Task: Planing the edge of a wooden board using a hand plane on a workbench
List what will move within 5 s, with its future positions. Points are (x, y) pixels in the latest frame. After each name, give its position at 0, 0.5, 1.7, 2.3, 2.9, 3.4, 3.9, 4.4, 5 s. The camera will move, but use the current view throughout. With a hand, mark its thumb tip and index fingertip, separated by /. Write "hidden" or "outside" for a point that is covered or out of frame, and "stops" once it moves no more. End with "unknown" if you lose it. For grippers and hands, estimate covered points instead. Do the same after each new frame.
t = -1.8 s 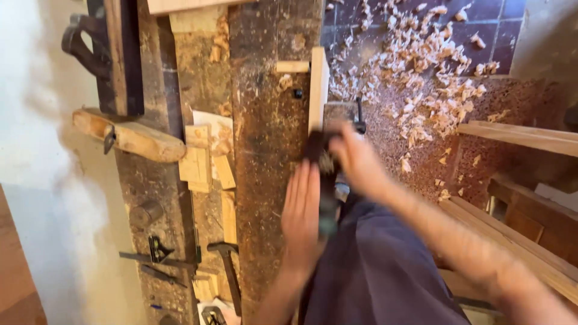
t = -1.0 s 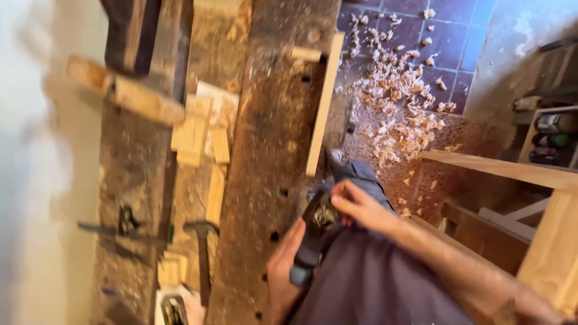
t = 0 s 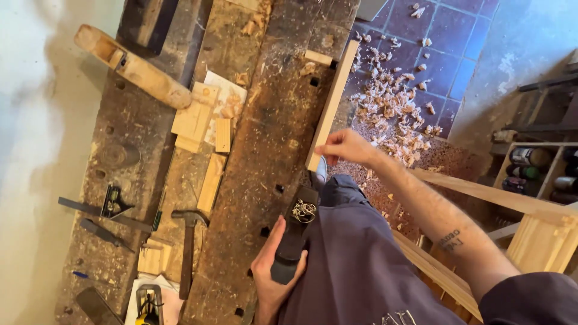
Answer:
black metal hand plane: (295, 233) (306, 207) (289, 244) (268, 256) (275, 241) (268, 245) (247, 253) (242, 257) (260, 254)
small clump of curly wood shavings: (303, 212) (312, 188) (299, 228) (277, 238) (282, 223) (273, 227) (252, 237) (246, 243) hidden
left hand: (303, 250)/(281, 221) (315, 228)/(291, 199) (287, 271)/(274, 236) (275, 274)/(259, 244) (283, 258)/(265, 229) (275, 261)/(255, 232) (259, 268)/(237, 243) (254, 275)/(232, 252) (268, 272)/(250, 245)
right hand: (316, 150)/(327, 156) (371, 17)/(366, 35) (317, 193)/(312, 207) (308, 155)/(318, 169) (348, 47)/(348, 68) (338, 69)/(338, 83) (311, 226)/(313, 228) (289, 240)/(292, 230) (388, 191)/(373, 191)

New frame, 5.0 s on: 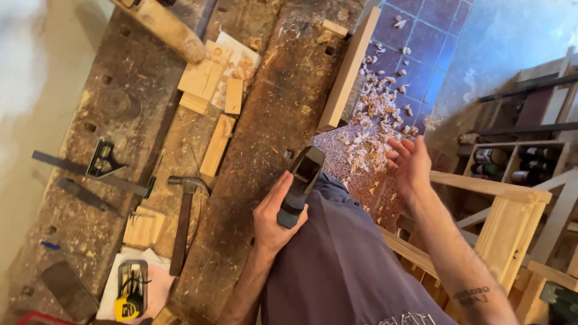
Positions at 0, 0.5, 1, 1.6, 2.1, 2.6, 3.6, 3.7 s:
black metal hand plane: (301, 185) (325, 146) (334, 123) (375, 19) (383, 22) outside outside outside
left hand: (306, 205)/(293, 174) (336, 154)/(322, 119) (351, 127)/(334, 86) (391, 16)/outside outside outside outside outside
right hand: (418, 135)/(398, 141) (337, 106)/(336, 115) (351, 81)/(345, 96) outside outside outside outside outside

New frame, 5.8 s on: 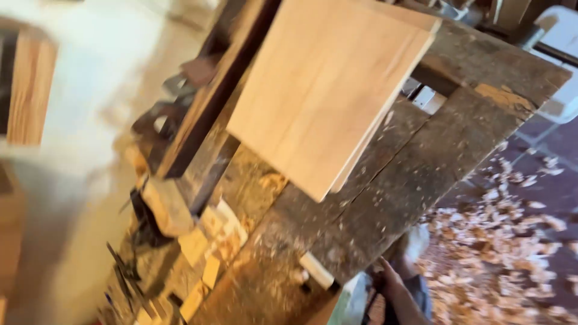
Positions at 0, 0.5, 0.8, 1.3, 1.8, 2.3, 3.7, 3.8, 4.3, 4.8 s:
knotty wooden board with green-stained end: (339, 309) (339, 309) (302, 320) outside outside outside outside outside outside outside
metal vise handle: (372, 298) (394, 316) hidden hidden hidden hidden hidden hidden hidden hidden
right hand: (383, 257)/(384, 270) (419, 277)/(422, 292) outside outside outside outside outside outside outside outside

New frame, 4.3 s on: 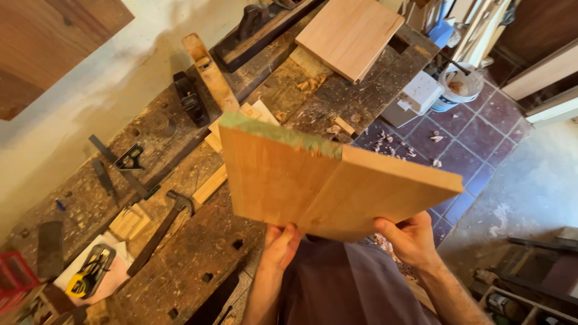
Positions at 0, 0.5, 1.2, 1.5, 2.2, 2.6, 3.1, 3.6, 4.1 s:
knotty wooden board with green-stained end: (325, 181) (336, 208) (321, 169) (316, 175) (313, 178) (314, 172) (320, 165) (316, 191) (307, 189)
left hand: (294, 224)/(292, 203) (290, 216)/(287, 204) (264, 214)/(259, 201) (270, 223)/(260, 204) (274, 235)/(260, 200) (274, 231)/(259, 197) (272, 225)/(258, 199) (272, 222)/(256, 196) (275, 225)/(251, 217)
right hand: (380, 223)/(382, 215) (374, 228)/(374, 213) (369, 208)/(363, 192) (366, 209)/(360, 195) (368, 212)/(359, 200) (368, 214)/(362, 197) (370, 219)/(367, 201) (373, 235)/(369, 219) (355, 210)/(348, 199)

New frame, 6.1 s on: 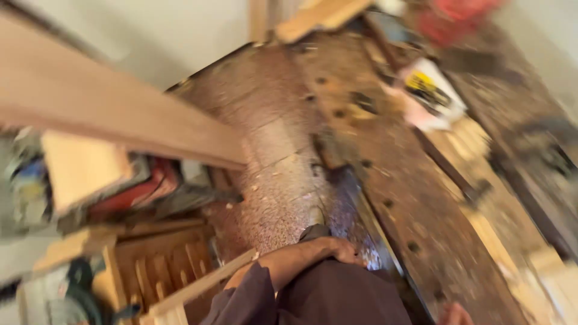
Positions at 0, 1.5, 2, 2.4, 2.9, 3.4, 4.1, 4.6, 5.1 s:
plain pale wooden board: (86, 167) (34, 156) outside outside outside outside outside outside outside
left hand: (367, 264)/(357, 254) (73, 183)/(77, 190) (72, 287)/(69, 302) (258, 287)/(266, 306) (370, 299)/(386, 306) outside (460, 324)/(477, 322) outside outside
right hand: (457, 305)/(445, 305) (187, 106)/(196, 110) (104, 180)/(122, 191) (112, 272)/(132, 285) outside outside outside outside outside

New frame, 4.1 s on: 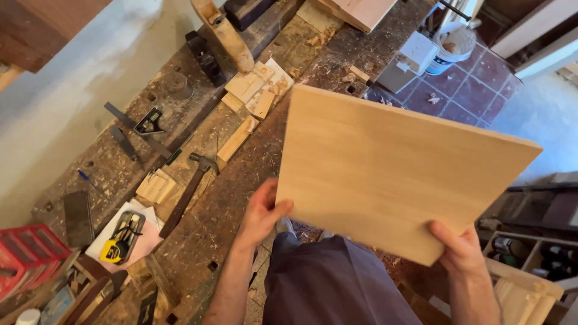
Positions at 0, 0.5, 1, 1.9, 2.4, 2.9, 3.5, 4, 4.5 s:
plain pale wooden board: (388, 172) (329, 147) (367, 71) (376, 65) (380, 63) (383, 68) (382, 51) (262, 126) (237, 185)
metal vise handle: hidden hidden (419, 72) (396, 43) (402, 49) (382, 99) hidden hidden hidden
left hand: (290, 200)/(285, 178) (303, 156)/(301, 136) (356, 86)/(358, 64) unknown
right hand: (435, 229)/(441, 201) (341, 205)/(326, 188) (373, 173)/(373, 165) (375, 128)/(368, 116) (374, 132)/(369, 119) (347, 163)/(342, 164) (347, 182)/(345, 180) (371, 158)/(370, 159) (310, 95)/(310, 94)

